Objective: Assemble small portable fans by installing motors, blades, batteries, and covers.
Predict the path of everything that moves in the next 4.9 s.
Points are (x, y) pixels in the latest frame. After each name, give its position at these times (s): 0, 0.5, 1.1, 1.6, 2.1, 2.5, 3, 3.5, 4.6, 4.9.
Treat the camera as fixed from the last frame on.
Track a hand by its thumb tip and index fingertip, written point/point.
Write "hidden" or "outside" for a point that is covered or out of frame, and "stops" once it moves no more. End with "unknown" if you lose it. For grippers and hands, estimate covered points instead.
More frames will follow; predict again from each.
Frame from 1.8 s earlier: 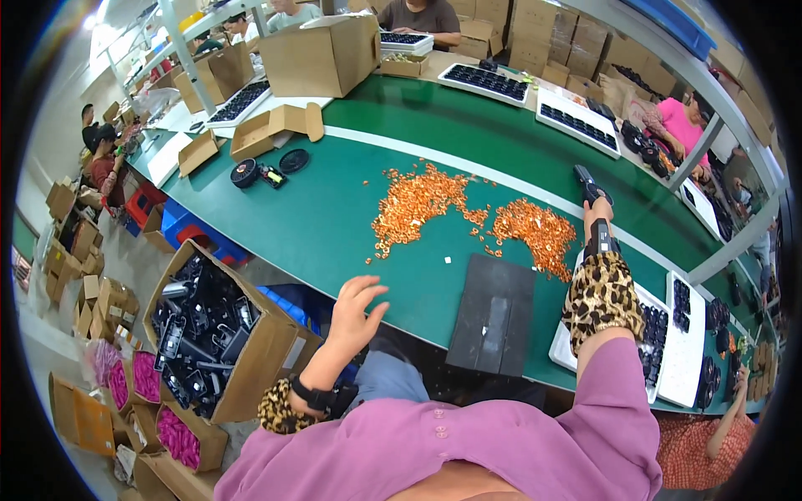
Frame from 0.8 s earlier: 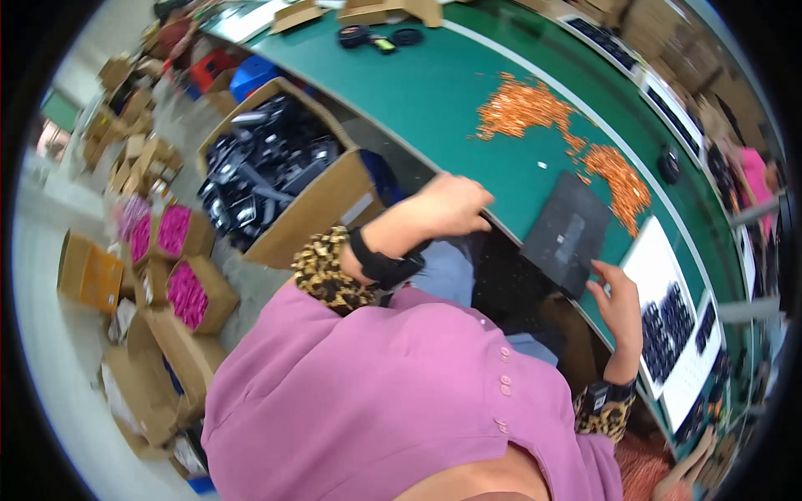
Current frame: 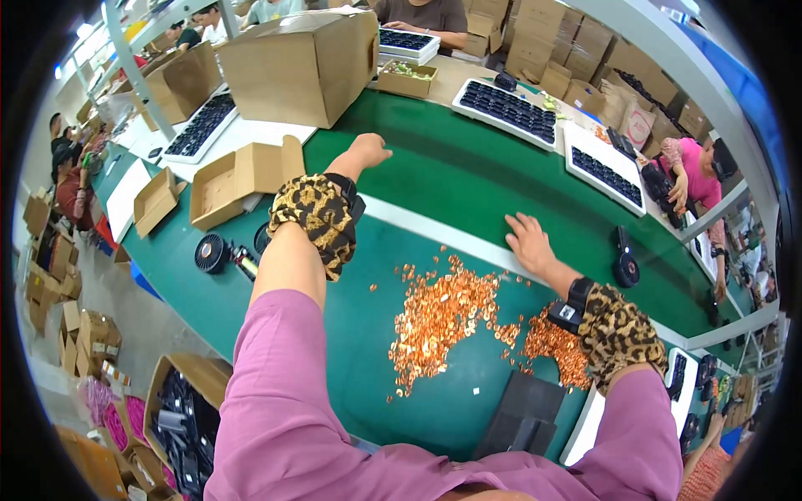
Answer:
small cardboard box of green batteries: (406, 79) (406, 79) (402, 87) (404, 138) (357, 207) stops
left hand: (392, 156)/(382, 147) (412, 109)/(408, 96) (398, 93)/(399, 94) (393, 162)/(388, 154) (360, 285)/(347, 266) (409, 298)/(399, 279) (522, 280)/(513, 270) (710, 459)/(718, 450) outside outside
right hand: (509, 240)/(510, 219) (527, 264)/(532, 240) (525, 264)/(536, 245) (530, 244)/(538, 230) (458, 274)/(457, 268) (422, 267)/(418, 261) (707, 442)/(701, 438) unknown

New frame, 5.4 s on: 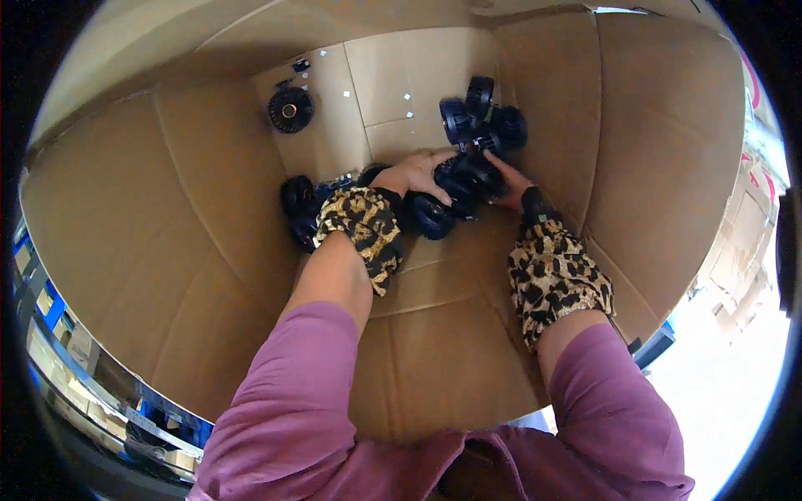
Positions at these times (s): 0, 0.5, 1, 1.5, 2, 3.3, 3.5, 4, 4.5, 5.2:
large bunch of black fan heads: (466, 173) (472, 181) (504, 159) (419, 167) (184, 405) (222, 380) (214, 382) (208, 397) stops
left hand: (447, 204)/(456, 154) (459, 194)/(461, 151) (493, 175)/(496, 134) (431, 189)/(390, 91) (228, 406)/(179, 397) (273, 408)/(250, 415) (272, 400)/(248, 404) (355, 286)/(340, 264) (419, 188)/(388, 162) (420, 182)/(400, 165)
right hand: (482, 157)/(477, 160) (489, 149)/(475, 156) (520, 154)/(528, 127) (479, 41)/(451, 45) (153, 369)/(164, 369) (226, 358)/(236, 355) (229, 403)/(240, 368) (427, 141)/(421, 138) (444, 161)/(452, 160) (432, 160)/(424, 169)

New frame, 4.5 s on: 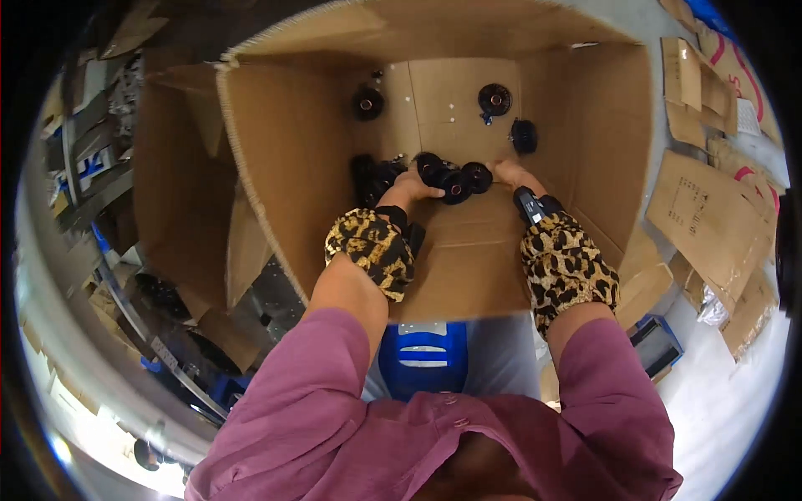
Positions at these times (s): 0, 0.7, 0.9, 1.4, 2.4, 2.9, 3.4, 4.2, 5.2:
small bunch of black fan heads: (452, 178) (448, 188) (458, 186) (501, 145) (152, 412) (227, 414) (230, 415) hidden hidden
green battery with wire lead: hidden hidden hidden hidden hidden hidden hidden (243, 418) (254, 435)
left hand: (445, 197)/(410, 160) (445, 193)/(424, 165) (451, 186)/(432, 161) (495, 144)/(470, 105) (156, 432)/(155, 407) (235, 425)/(231, 415) (244, 419)/(237, 424) (267, 449)/(262, 448) (265, 450)/(260, 450)
right hand: (481, 163)/(492, 161) (465, 161)/(455, 172) (473, 154)/(461, 163) (506, 117)/(481, 120) (140, 425)/(136, 421) (213, 420)/(211, 412) (225, 417)/(210, 411) (243, 432)/(238, 430) (253, 451)/(254, 449)

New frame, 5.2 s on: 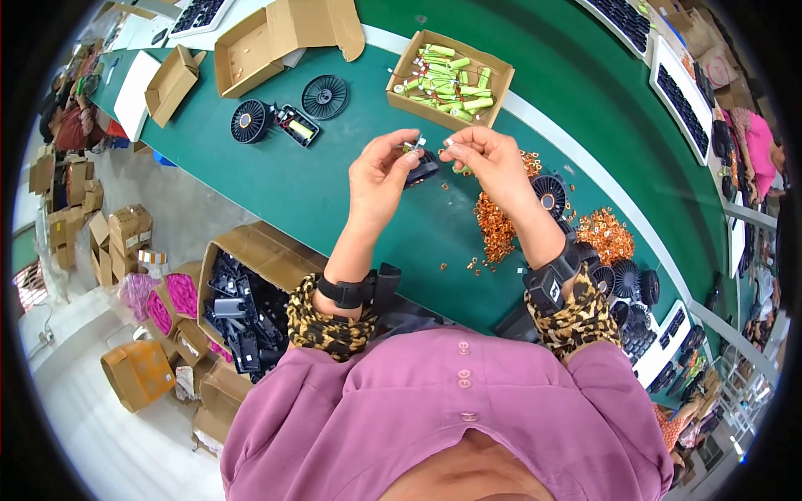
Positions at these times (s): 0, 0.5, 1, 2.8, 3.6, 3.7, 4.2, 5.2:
black fan head with wired circuit board: (420, 168) (425, 180) (422, 170) (353, 145) stops
black fan head with wired circuit board: hidden (558, 236) (558, 236) (592, 261) (444, 197) (443, 197) (422, 200) (404, 164)
green battery with wire lead: (465, 169) (455, 192) (454, 200) (390, 149) (390, 149) (390, 149) (390, 149) hidden
green battery with wire lead: hidden hidden hidden (613, 245) (463, 210) (460, 207) (447, 206) (427, 141)
left hand: (411, 154)/(412, 131) (418, 163)/(425, 146) (417, 168)/(429, 155) (555, 276)/(569, 276) (439, 172)/(455, 157) (438, 173)/(453, 158) (425, 182)/(434, 163) (380, 141)/(387, 126)
right hand: (450, 146)/(445, 146) (431, 165)/(431, 168) (427, 167)/(428, 173) (637, 228)/(626, 220) (460, 192)/(460, 189) (455, 191)/(456, 188) (438, 180)/(440, 181) (450, 84)/(459, 80)

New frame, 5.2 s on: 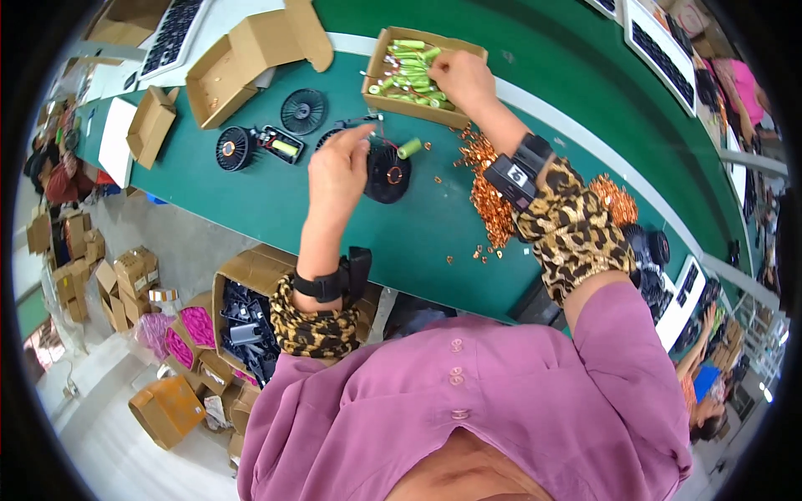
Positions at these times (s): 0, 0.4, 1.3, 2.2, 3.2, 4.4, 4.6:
black fan head with wired circuit board: hidden hidden (508, 234) (450, 210) (438, 215) (385, 219) (385, 219)
green battery with wire lead: hidden hidden (570, 266) (492, 226) (464, 216) (412, 204) (412, 204)
green battery with wire lead: hidden hidden hidden hidden (453, 83) (482, 76) (620, 128)
left hand: (360, 148)/(365, 131) (419, 164)/(425, 153) (530, 218)/(527, 211) (453, 195)/(458, 171) (430, 190)/(432, 173) (477, 206)/(483, 196) (539, 207)/(550, 200)
right hand: (421, 77)/(430, 71) (436, 65)/(442, 63) (580, 240)/(574, 229) (481, 189)/(474, 186) (442, 186)/(442, 192) (517, 48)/(507, 44) (671, 142)/(663, 127)

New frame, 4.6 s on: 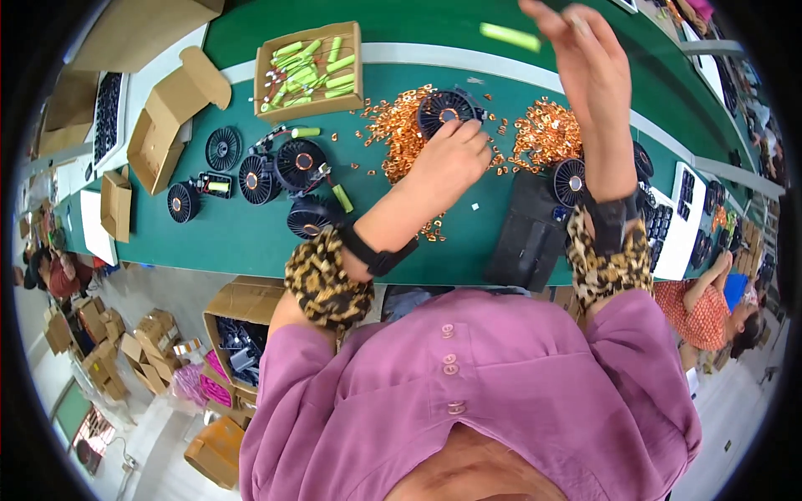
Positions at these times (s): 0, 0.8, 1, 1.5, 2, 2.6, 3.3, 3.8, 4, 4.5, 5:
black fan head with wired circuit board: (446, 115) (428, 151) (407, 165) (388, 174) (377, 192) (356, 178) (339, 177) (339, 177) (339, 177) (339, 177) hidden
black fan head with wired circuit board: (573, 183) (573, 183) (573, 183) (573, 183) (573, 183) (573, 183) (573, 183) (569, 183) (537, 162) (440, 201) (407, 182)
green battery with wire lead: (510, 36) (489, 172) (449, 175) (411, 182) (385, 194) (340, 203) (388, 176) (388, 176) (388, 176) hidden hidden
green battery with wire lead: hidden hidden hidden hidden hidden hidden (553, 289) (575, 275) (569, 233) hidden hidden
left hand: (473, 158)/(484, 146) (424, 126)/(427, 105) (404, 138)/(399, 105) (370, 145)/(368, 128) (347, 164)/(343, 143) (315, 188)/(308, 164) (545, 205)/(563, 196) (569, 184)/(579, 180) (543, 145)/(556, 135) (435, 155)/(443, 122) (399, 154)/(397, 126)
right hand: (587, 29)/(569, 16) (472, 134)/(463, 141) (422, 135)/(416, 145) (382, 137)/(381, 150) (351, 150)/(362, 155) (324, 71)/(322, 66) (537, 263)/(528, 261) (569, 250)/(561, 245) (561, 208)/(553, 204) (462, 139)/(452, 148) (416, 134)/(414, 151)

